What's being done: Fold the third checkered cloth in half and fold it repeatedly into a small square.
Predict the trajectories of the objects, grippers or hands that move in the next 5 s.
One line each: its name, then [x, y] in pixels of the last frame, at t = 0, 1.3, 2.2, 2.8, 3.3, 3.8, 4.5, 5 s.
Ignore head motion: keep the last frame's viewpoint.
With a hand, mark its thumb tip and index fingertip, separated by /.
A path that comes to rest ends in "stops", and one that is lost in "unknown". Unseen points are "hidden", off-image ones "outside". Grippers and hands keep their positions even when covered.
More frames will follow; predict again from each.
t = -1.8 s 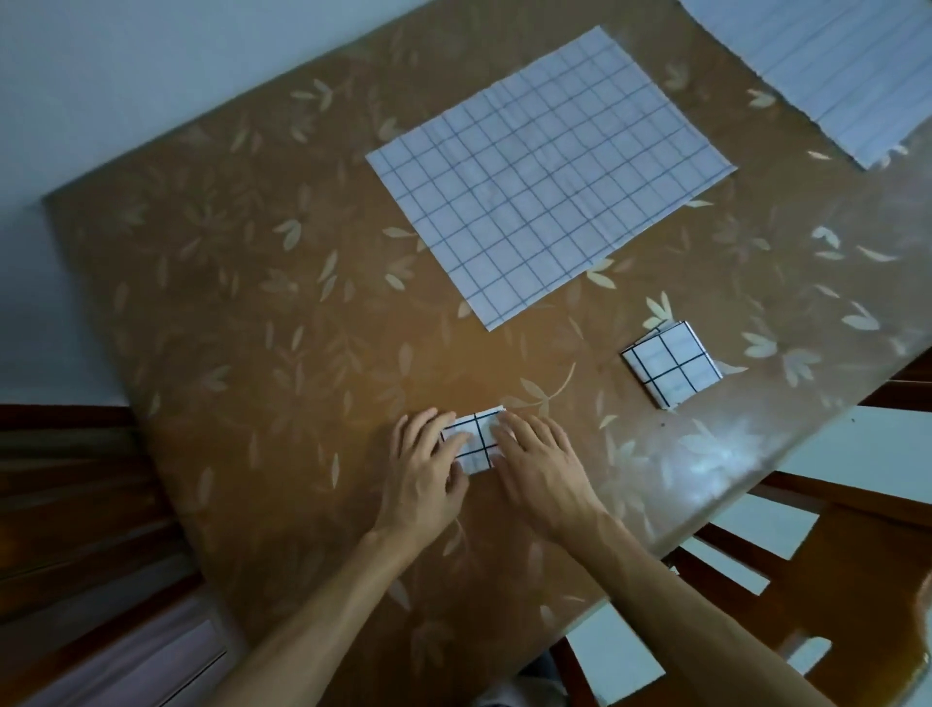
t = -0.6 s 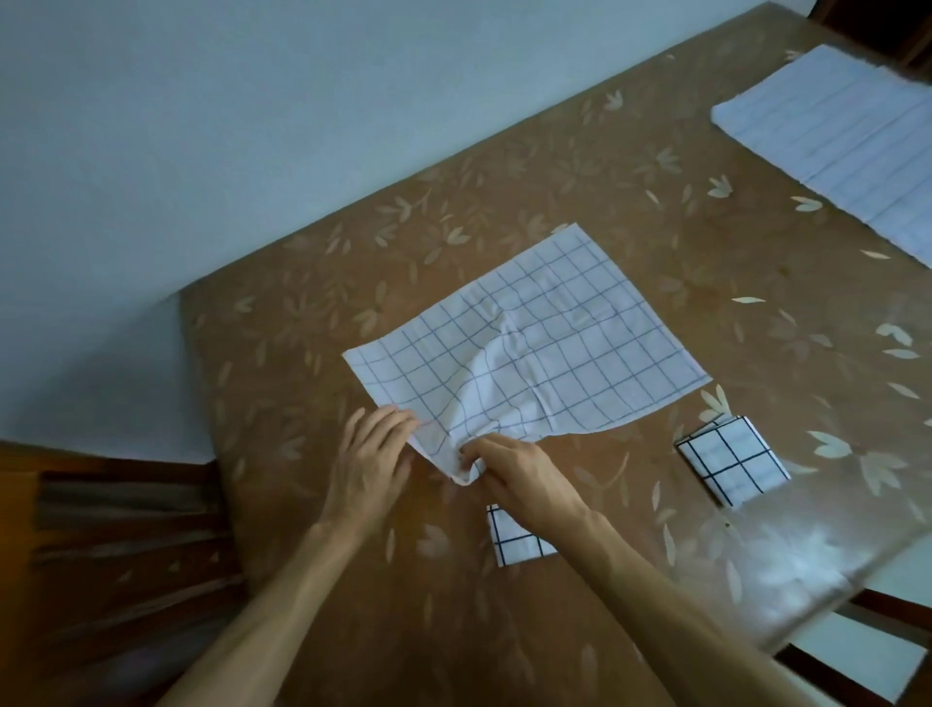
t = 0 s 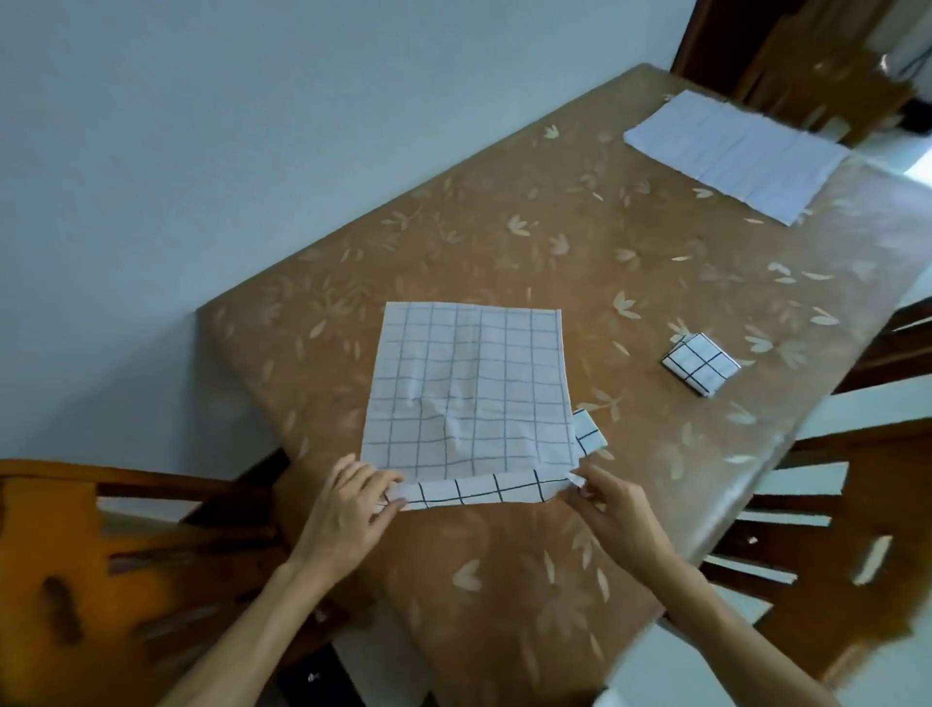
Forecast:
white checkered cloth: [470, 404] [499, 576] [511, 537] [512, 553] [512, 570] [508, 613] [511, 562] [511, 548]
left hand: [403, 498]/[399, 486] [400, 484]/[400, 491] [502, 558]/[515, 519] [480, 577]/[490, 524] [461, 653]/[467, 636] [464, 687]/[459, 640] [408, 532]/[403, 525] [410, 500]/[406, 491]
right hand: [562, 494]/[560, 487] [621, 557]/[625, 584] [543, 541]/[559, 497] [531, 593]/[553, 547] [553, 691]/[555, 651] [583, 704]/[578, 683] [620, 569]/[648, 534] [612, 550]/[635, 520]

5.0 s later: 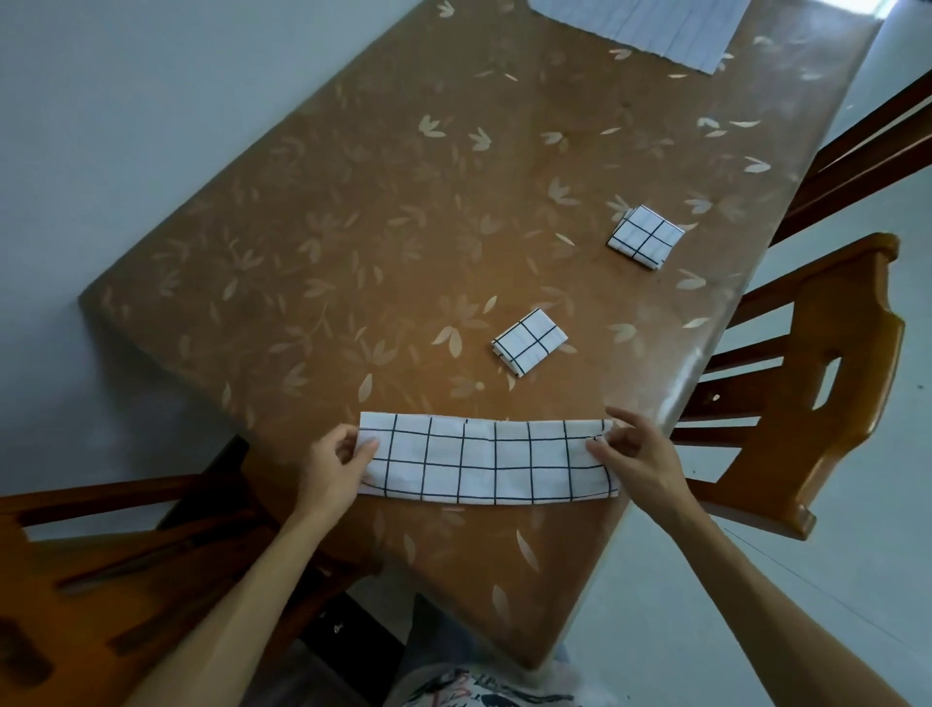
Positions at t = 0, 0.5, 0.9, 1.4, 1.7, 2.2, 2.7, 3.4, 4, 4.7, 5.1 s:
white checkered cloth: [488, 461] [428, 462] [493, 471] [486, 488] [480, 482] [451, 482] [446, 395] [460, 394] [468, 386] [473, 407] [460, 430]
left hand: [376, 442]/[370, 434] [463, 457]/[439, 448] [459, 503]/[455, 471] [558, 561]/[533, 533] [543, 557]/[536, 549] [326, 534]/[330, 528] [299, 480]/[302, 473] [369, 305]/[347, 291] [444, 291]/[455, 252] [429, 309]/[429, 308] [377, 413]/[395, 407]
right hand: [588, 438]/[606, 405] [458, 534]/[443, 474] [562, 467]/[594, 438] [597, 538]/[609, 515] [567, 559]/[584, 546] [547, 543]/[587, 521] [588, 439]/[600, 437] [601, 371]/[625, 369] [621, 352]/[605, 339] [661, 419]/[640, 406] [622, 510]/[607, 505]

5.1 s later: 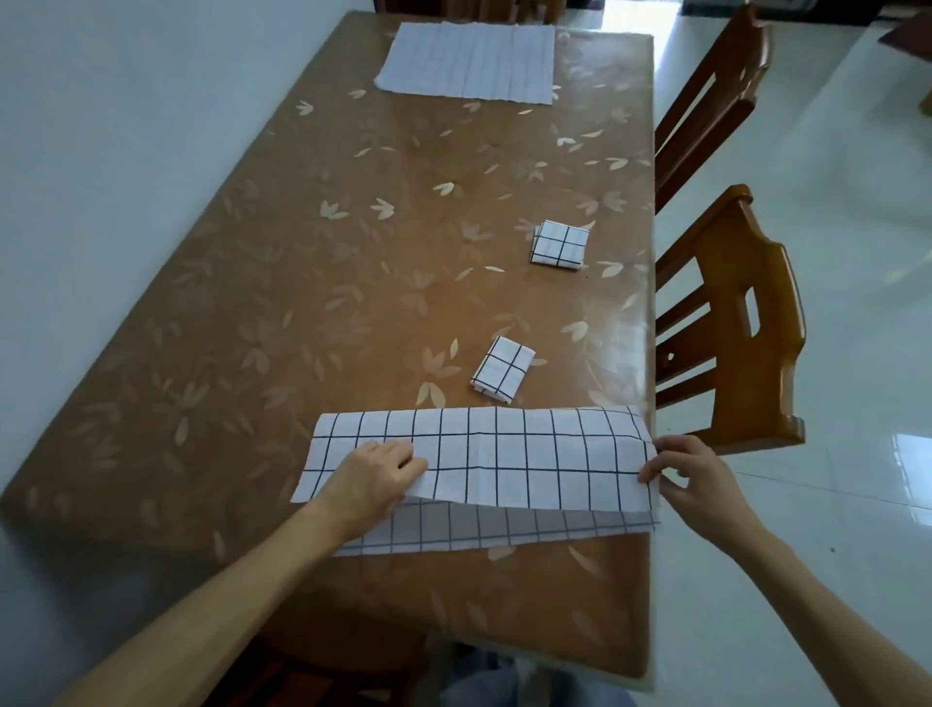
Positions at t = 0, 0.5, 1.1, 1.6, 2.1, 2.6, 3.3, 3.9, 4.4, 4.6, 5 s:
white checkered cloth: [481, 474] [485, 478] [482, 481] [486, 487] [480, 492] [479, 496] [479, 505] stops
left hand: [391, 491]/[409, 478] [465, 479]/[466, 440] [469, 494]/[460, 435] [489, 489]/[485, 430] [423, 475]/[421, 431] [399, 465]/[405, 456] [391, 525]/[405, 512] [432, 532]/[421, 498] [484, 508]/[472, 454] [437, 503]/[411, 450] [469, 497]/[439, 451]
right hand: [652, 483]/[639, 483] [578, 488]/[561, 455] [548, 497]/[552, 448] [516, 447]/[513, 411] [569, 452]/[573, 414] [588, 449]/[580, 442] [615, 550]/[598, 515] [589, 521]/[591, 502] [515, 503]/[528, 458] [580, 494]/[589, 452] [610, 490]/[611, 472]

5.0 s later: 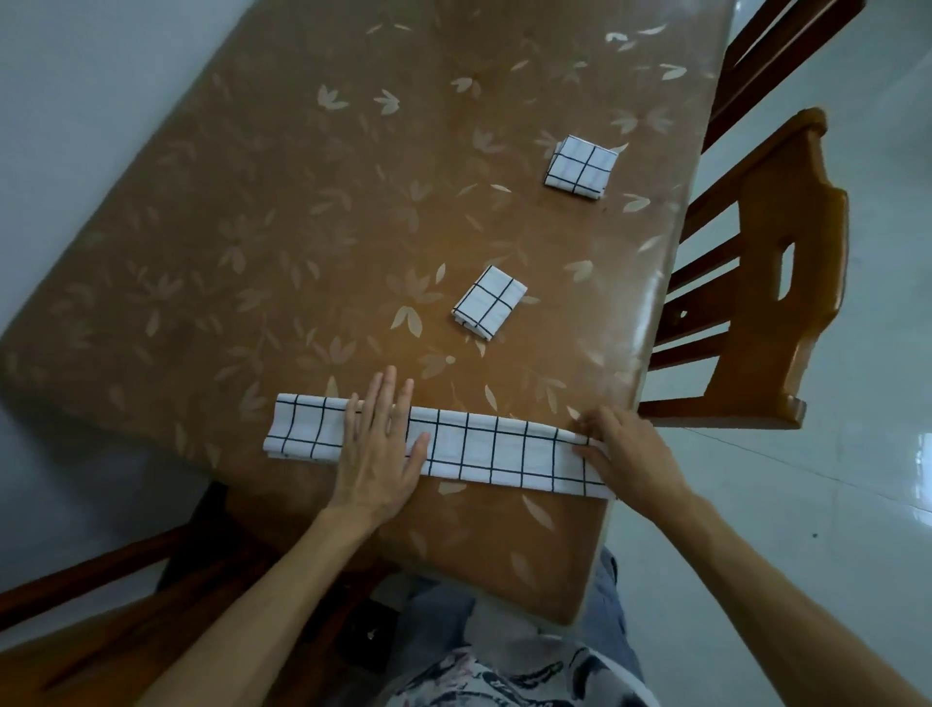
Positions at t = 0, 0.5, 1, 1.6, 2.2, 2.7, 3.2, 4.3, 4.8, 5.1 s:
white checkered cloth: [441, 445] [467, 462] [449, 485] [454, 476] [444, 462] [441, 457] [440, 457] [419, 446] stops
left hand: [426, 431]/[403, 381] [518, 551]/[522, 491] [548, 621]/[534, 577] [573, 604]/[551, 551] [536, 560]/[545, 582] [525, 544]/[529, 567] [557, 544]/[548, 533] [494, 519]/[473, 507] [513, 525]/[492, 498] [522, 523]/[498, 508]
right hand: [578, 446]/[582, 428] [577, 499]/[581, 491] [603, 527]/[548, 528] [589, 528]/[582, 522] [562, 499]/[584, 508] [551, 494]/[567, 487] [557, 498]/[557, 485] [503, 460]/[491, 441] [530, 493]/[496, 486] [537, 495]/[502, 487]

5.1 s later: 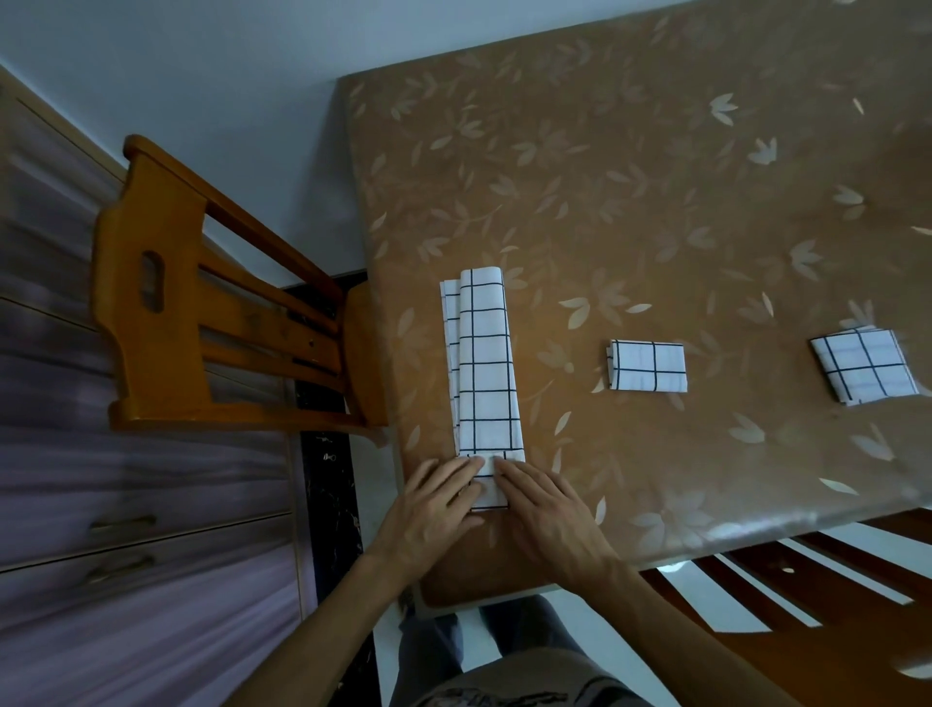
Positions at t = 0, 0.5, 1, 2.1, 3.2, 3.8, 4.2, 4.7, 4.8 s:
white checkered cloth: [484, 385] [484, 399] [479, 399] [469, 401] [464, 378] [461, 372] [457, 369] [451, 344] [453, 340]
left hand: [480, 514]/[478, 487] [481, 498]/[476, 468] [467, 477]/[459, 449] [475, 470]/[467, 443] [456, 420]/[463, 414] [456, 429]/[460, 400] [465, 440]/[454, 396] [439, 351]/[427, 334] [444, 345]/[425, 324]
right hand: [511, 513]/[497, 479] [524, 498]/[510, 476] [512, 454]/[521, 437] [492, 503]/[480, 460] [505, 421]/[503, 392] [500, 406]/[505, 373] [491, 425]/[486, 385] [483, 355]/[488, 328] [483, 350]/[490, 324]

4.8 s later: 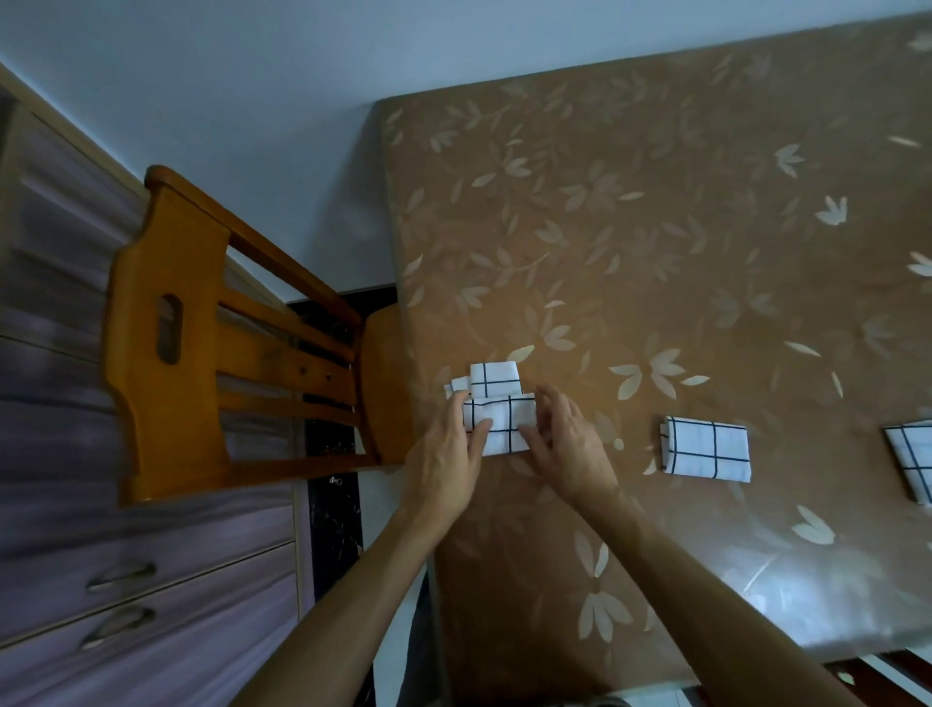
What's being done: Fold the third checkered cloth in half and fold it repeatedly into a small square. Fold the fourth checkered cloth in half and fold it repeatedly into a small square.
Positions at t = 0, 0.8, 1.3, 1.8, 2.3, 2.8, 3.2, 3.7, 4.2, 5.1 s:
white checkered cloth: [495, 410] [487, 402] [486, 384] [483, 373] [482, 376] [485, 388] [509, 441] [522, 449] stops
left hand: [487, 418]/[464, 389] [491, 433]/[495, 408] [468, 415]/[480, 380] [482, 418]/[472, 365] [481, 429]/[478, 377] [490, 432]/[491, 383] [528, 471]/[523, 433] [513, 502]/[490, 443] [636, 686]/[613, 642] outside
right hand: [527, 423]/[536, 393] [515, 433]/[510, 398] [500, 389]/[513, 353] [482, 408]/[486, 359] [460, 409]/[477, 363] [499, 400]/[502, 382] [527, 472]/[538, 421] [567, 478]/[554, 453] [798, 690]/[746, 640] outside

